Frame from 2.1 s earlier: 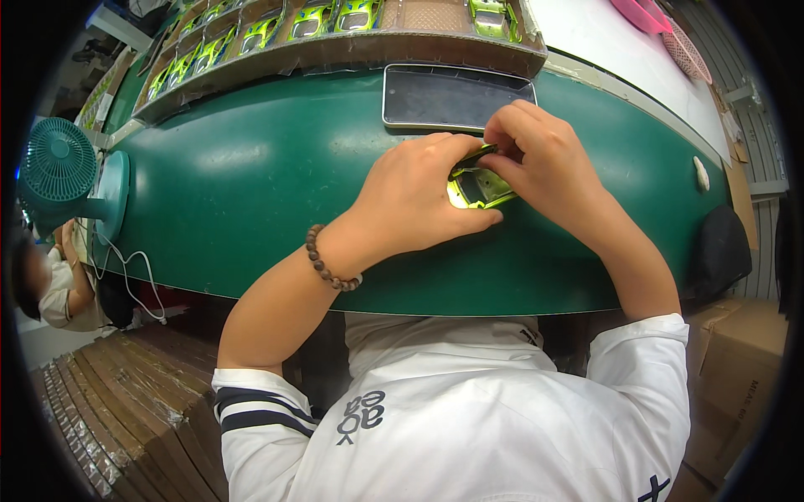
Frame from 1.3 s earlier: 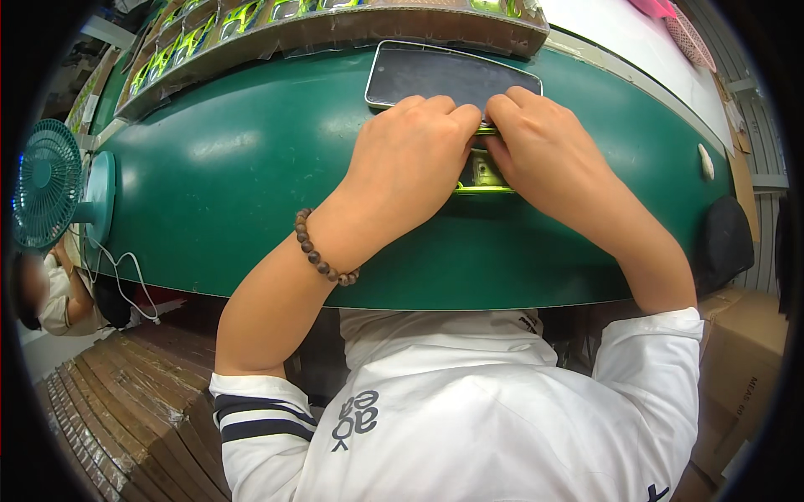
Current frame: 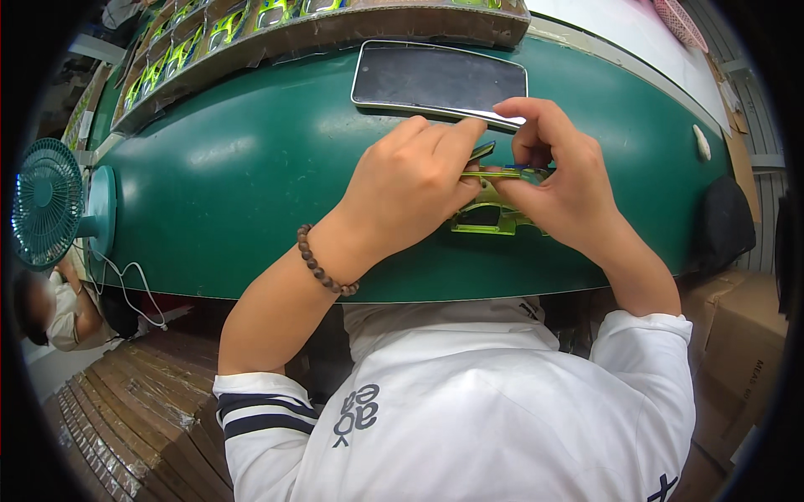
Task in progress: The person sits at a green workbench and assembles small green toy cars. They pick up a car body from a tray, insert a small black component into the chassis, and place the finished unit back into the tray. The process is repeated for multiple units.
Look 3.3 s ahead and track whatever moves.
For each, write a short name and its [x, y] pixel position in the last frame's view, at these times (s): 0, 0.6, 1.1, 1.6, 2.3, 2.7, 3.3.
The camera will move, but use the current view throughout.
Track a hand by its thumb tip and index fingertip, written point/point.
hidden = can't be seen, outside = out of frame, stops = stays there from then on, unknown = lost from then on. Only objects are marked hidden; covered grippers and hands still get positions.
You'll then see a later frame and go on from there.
green toy car body: [492, 197] [504, 170] [530, 147] [548, 159] [543, 179] [539, 157] [547, 140]
left hand: [456, 176]/[480, 127] [488, 214]/[496, 189] [491, 225]/[496, 200] [514, 270]/[515, 223] [501, 264]/[511, 235] [506, 259]/[506, 228] [506, 245]/[524, 217]
right hand: [505, 176]/[502, 119] [513, 173]/[508, 129] [482, 268]/[546, 73] [463, 297]/[511, 120] [463, 298]/[523, 94] [503, 296]/[499, 104] [588, 142]/[522, 78]

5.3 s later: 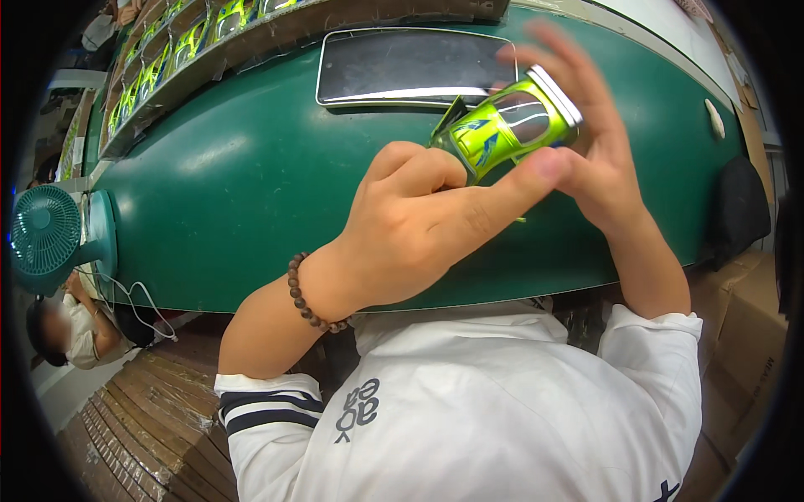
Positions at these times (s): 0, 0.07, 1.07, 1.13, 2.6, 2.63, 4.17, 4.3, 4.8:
green toy car body: [500, 132] [499, 134] [487, 131] [471, 144] outside outside stops
green toy car body: [279, 4] [279, 4] [279, 4] [279, 4] hidden hidden outside [244, 27] [253, 76]
left hand: [466, 205]/[523, 139] [468, 206]/[524, 145] [449, 151]/[457, 107] [422, 121]/[438, 74] outside outside outside [225, 50]/[244, 29] [225, 102]/[257, 69]
right hand: [548, 140]/[571, 26] [516, 144]/[530, 57] [551, 113]/[528, 81] [555, 110]/[526, 89] [557, 66]/[534, 54] [558, 66]/[536, 56] outside outside outside

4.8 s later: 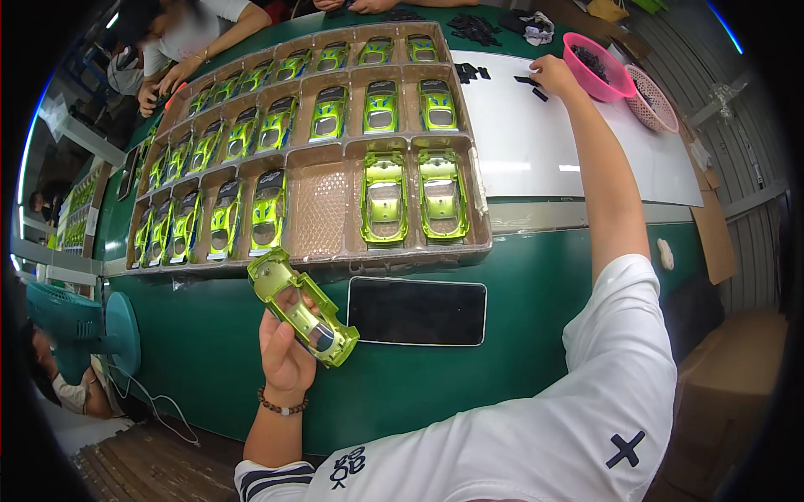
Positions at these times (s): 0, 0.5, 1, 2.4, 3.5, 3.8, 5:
green toy car body: [301, 309] [312, 325] [372, 410] [394, 417] [444, 392] [442, 398] [451, 448]
small black plastic part: [535, 80] [554, 91] [408, 370] [394, 369] hidden hidden hidden
left hand: [282, 328]/[294, 278] [334, 359]/[301, 284] [389, 369]/[374, 368] [406, 375]/[400, 375] [432, 378]/[433, 375] [431, 396]/[435, 395] [447, 438]/[445, 398]
right hand: [534, 76]/[531, 65] [564, 88]/[555, 72] [420, 373]/[418, 354] [409, 374]/[411, 357] [456, 378]/[465, 383] [450, 390]/[459, 394] [466, 385]/[459, 372]

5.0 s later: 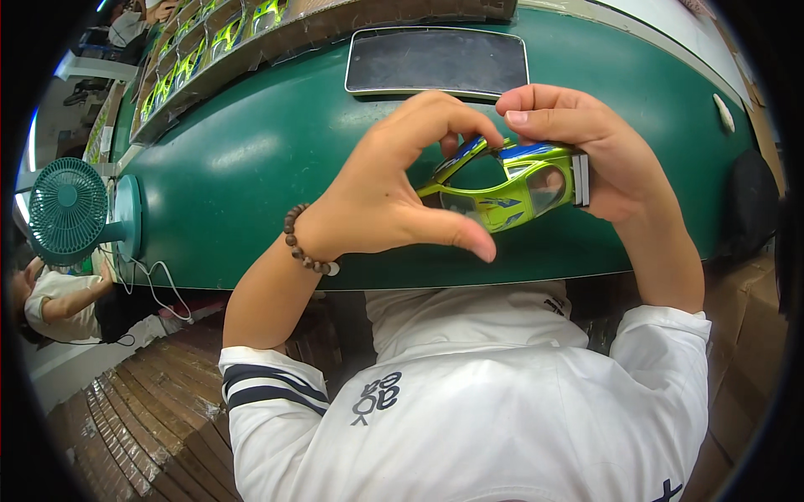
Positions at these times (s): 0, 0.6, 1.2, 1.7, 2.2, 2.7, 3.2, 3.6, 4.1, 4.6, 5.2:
green toy car body: [502, 188] [492, 224] [472, 231] [470, 248] [463, 216] [437, 210] [430, 235] [419, 292] [397, 158] [446, 113] [449, 104]
left hand: [493, 235]/[486, 150] [460, 204]/[479, 182] [442, 173]/[464, 181] [452, 173]/[463, 198] [386, 88]/[474, 128] [349, 69]/[396, 159] [326, 128]/[373, 214] [280, 165]/[372, 240] [234, 145]/[352, 59] [336, 73]/[454, 109] [426, 166]/[332, 52]
right hand: [515, 115]/[502, 115] [516, 137]/[503, 125] [475, 215]/[418, 163] [471, 232]/[428, 184] [530, 76]/[454, 73] [489, 183]/[451, 131] [481, 161]/[440, 154] [373, 102]/[294, 181] [433, 175]/[422, 99] [521, 126]/[514, 101] [475, 116]/[556, 5]

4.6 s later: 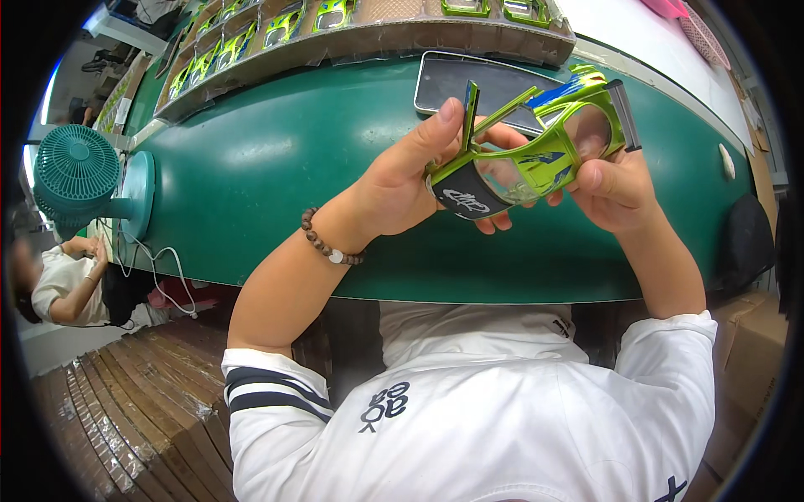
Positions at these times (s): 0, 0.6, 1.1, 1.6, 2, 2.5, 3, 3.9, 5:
green toy car body: [528, 151] [531, 144] [498, 105] [508, 113] [507, 144] [508, 161] [512, 140] [498, 164] [504, 171]
small black plastic part: hidden hidden hidden hidden hidden outside [550, 4] [490, 136] hidden
left hand: [437, 91]/[526, 146] [491, 192]/[462, 75] [493, 190]/[374, 40] [501, 188]/[466, 60] [499, 209]/[485, 112] [495, 218]/[486, 128] [503, 194]/[486, 117] [478, 154]/[493, 124] [490, 149]/[483, 142]
right hand: [591, 174]/[581, 151] [540, 156]/[627, 79] [557, 180]/[646, 150] [541, 190]/[549, 176] outside outside [579, 90]/[562, 65] [516, 139]/[508, 134] [515, 154]/[524, 150]

